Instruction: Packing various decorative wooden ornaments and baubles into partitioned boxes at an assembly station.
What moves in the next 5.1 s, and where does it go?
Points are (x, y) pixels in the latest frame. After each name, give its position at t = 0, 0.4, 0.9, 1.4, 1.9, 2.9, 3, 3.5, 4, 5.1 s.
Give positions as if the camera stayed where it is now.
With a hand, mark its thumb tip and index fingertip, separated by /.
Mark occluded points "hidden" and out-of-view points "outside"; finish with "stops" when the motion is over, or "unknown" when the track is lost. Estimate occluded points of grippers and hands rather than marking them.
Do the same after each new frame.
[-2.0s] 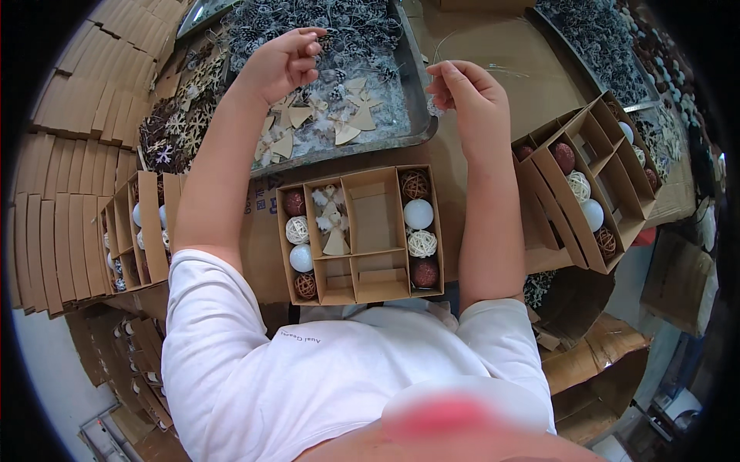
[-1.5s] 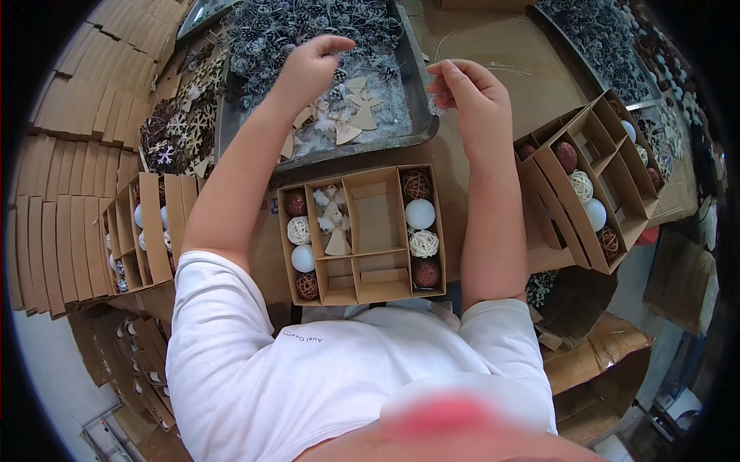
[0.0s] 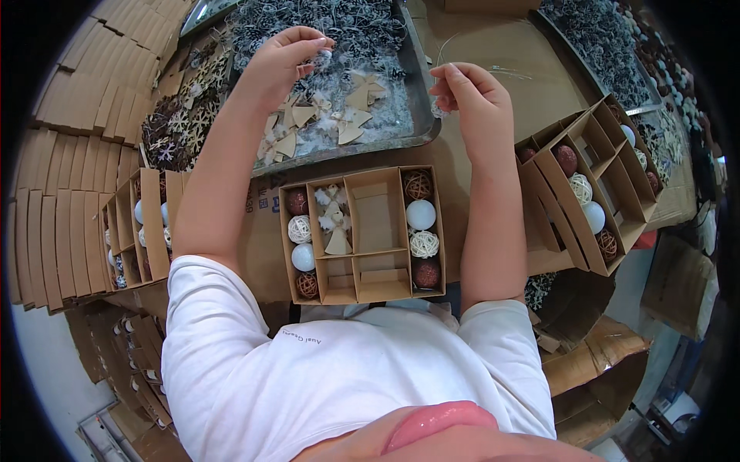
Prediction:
bunch of frosted pinecones on strings: (439, 109) (442, 108) (430, 99) (401, 64) (420, 74) (385, 59) (382, 68) (413, 85) (404, 43) (378, 45)
left hand: (321, 41)/(325, 42) (287, 62)/(289, 65) (260, 85)/(261, 90) (193, 81)/(195, 73) (190, 81)/(188, 77) (266, 124)/(282, 118) (264, 120)/(281, 115) (252, 98)/(268, 90) (230, 62)/(244, 45) (249, 46)/(252, 45)
right hand: (448, 67)/(432, 71) (461, 66)/(446, 70) (485, 64)/(472, 51) (407, 32)/(391, 32) (377, 119)/(390, 105) (373, 34)/(379, 34) (380, 31)/(383, 34) (418, 35)/(408, 27) outside (384, 44)/(367, 37)

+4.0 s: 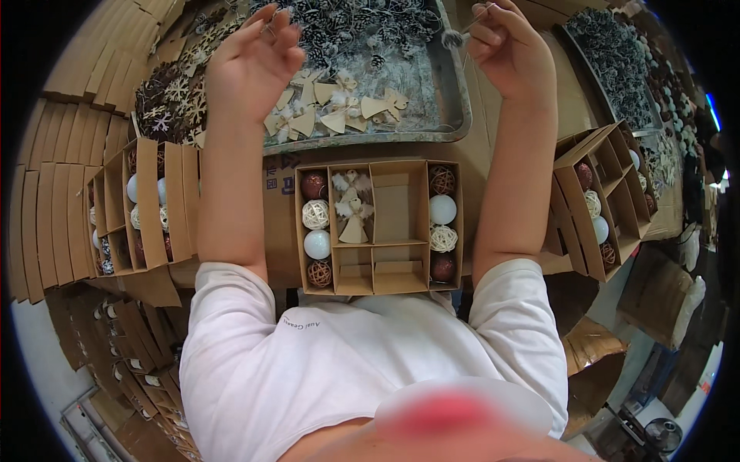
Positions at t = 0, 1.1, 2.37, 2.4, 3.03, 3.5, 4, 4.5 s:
bunch of frosted pinecones on strings: (452, 39) (425, 36) (313, 72) (318, 70) (312, 76) (317, 132) (302, 98) (348, 98)
left hand: (263, 24)/(282, 8) (293, 9)/(294, 8) (277, 26)/(284, 24) (275, 28)/(282, 27) (286, 47)/(303, 42) (306, 117)/(336, 94) (294, 73)/(305, 49) (336, 83)/(344, 66)
right hand: (491, 5)/outside (433, 36)/(414, 25) (338, 100)/(343, 95) (344, 94)/(348, 88) (376, 68)/(383, 64) (430, 66)/(418, 58) (454, 31)/(445, 21) (363, 63)/(354, 38)

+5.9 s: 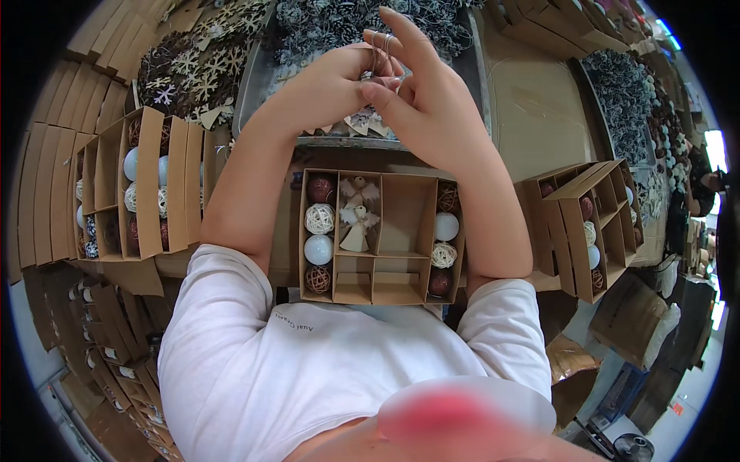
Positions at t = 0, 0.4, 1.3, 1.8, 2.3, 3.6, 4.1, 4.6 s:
bunch of frosted pinecones on strings: (372, 83) (373, 101) (359, 69) (354, 100) (361, 120) (358, 277) hidden hidden
left hand: (394, 82)/(397, 84) (392, 79)/(404, 84) (373, 70)/(376, 54) (381, 102)/(385, 81) (395, 134)/(404, 114) (354, 295)/(357, 283) (369, 302)/(372, 288) (392, 299)/(409, 258)
right hand: (382, 80)/(398, 7) (384, 86)/(392, 12) (396, 86)/(403, 34) (406, 121)/(388, 67) (402, 160)/(388, 44) (377, 285)/(373, 276) (402, 276)/(394, 268) (436, 252)/(430, 245)

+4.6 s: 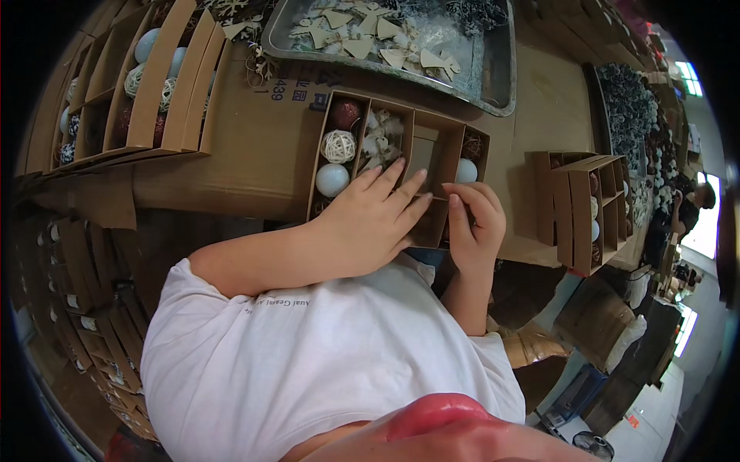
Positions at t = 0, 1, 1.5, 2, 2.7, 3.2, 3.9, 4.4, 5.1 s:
partitioned cardboard box of baubles: (399, 173) (399, 173) (403, 158) stops
dark brown wooden snowflake: hidden hidden hidden hidden hidden hidden hidden (269, 5) (279, 96)
wooden snowflake with pale face: (259, 66) (259, 66) (259, 66) (259, 66) (282, 76) stops
left hand: (399, 242)/(425, 199) (407, 254)/(437, 203) (403, 211)/(433, 165) (266, 71)/(260, 43) (272, 72)/(268, 34) (256, 80)/(249, 60) (252, 57)/(246, 37) (264, 13)/(265, 0) (291, 103)/(288, 91)
right hand: (453, 196)/(450, 187) (460, 200)/(456, 192) (493, 183)/(489, 171) (495, 181)/(491, 170) stops

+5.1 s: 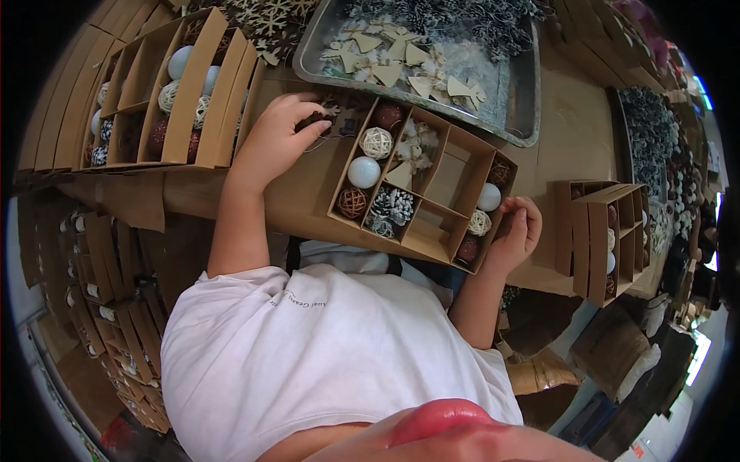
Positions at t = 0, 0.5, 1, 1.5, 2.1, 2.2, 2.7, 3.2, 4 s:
dark brown wooden snowflake: (312, 118) (316, 125) (307, 103) (451, 66) (452, 119) (442, 103) (437, 100) (443, 104) (441, 93)
wooden snowflake with pale face: (331, 113) (336, 122) (334, 87) (466, 71) (481, 109) (485, 103) (483, 99) (480, 106) (464, 103)
left hand: (323, 125)/(321, 113) (328, 135)/(329, 122) (332, 107)/(336, 93) (470, 91)/(485, 82) (468, 135)/(486, 128) (461, 117)/(477, 110) (452, 115)/(466, 110) (456, 109)/(476, 103) (461, 107)/(480, 99)
right hand: (519, 210)/(516, 201) (521, 211)/(517, 201) (504, 184)/(502, 172) (475, 96)/(485, 69) (473, 122)/(472, 104) (478, 115)/(478, 98) (487, 103)/(489, 94) (471, 114)/(476, 104) (450, 135)/(459, 94)

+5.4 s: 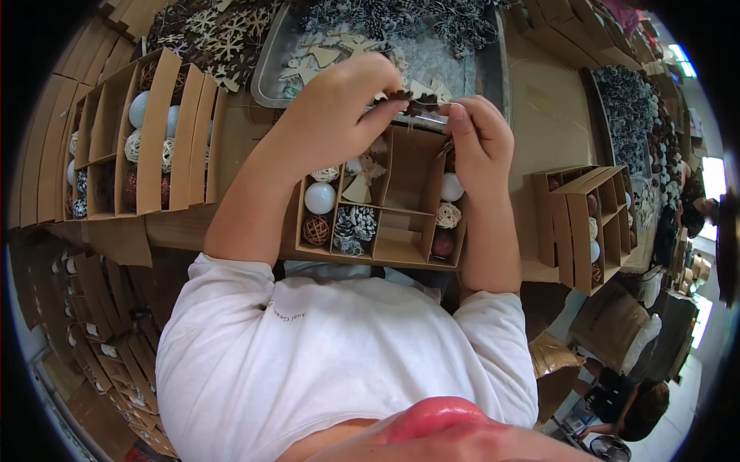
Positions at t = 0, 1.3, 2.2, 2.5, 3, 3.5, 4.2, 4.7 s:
dark brown wooden snowflake: (405, 99) (418, 90) (427, 153) (429, 178) (400, 99) (387, 97) (393, 90) (378, 122)
wooden snowflake with pale face: (430, 104) (471, 157) (457, 166) (472, 168) (506, 125) (408, 98) (405, 82) (393, 118)
left hand: (397, 107)/(394, 95) (411, 100)/(406, 97) (437, 174)/(439, 150) (433, 198)/(444, 182) (396, 80)/(445, 79) (367, 53)/(404, 63) (402, 82)/(436, 93) (393, 86)/(425, 104)
right hand: (449, 108)/(440, 109) (485, 129)/(457, 128) (476, 130)/(462, 150) (486, 127)/(466, 146) (543, 88)/(530, 98) (408, 53)/(409, 52) (391, 41)/(392, 43) (367, 54)/(360, 66)

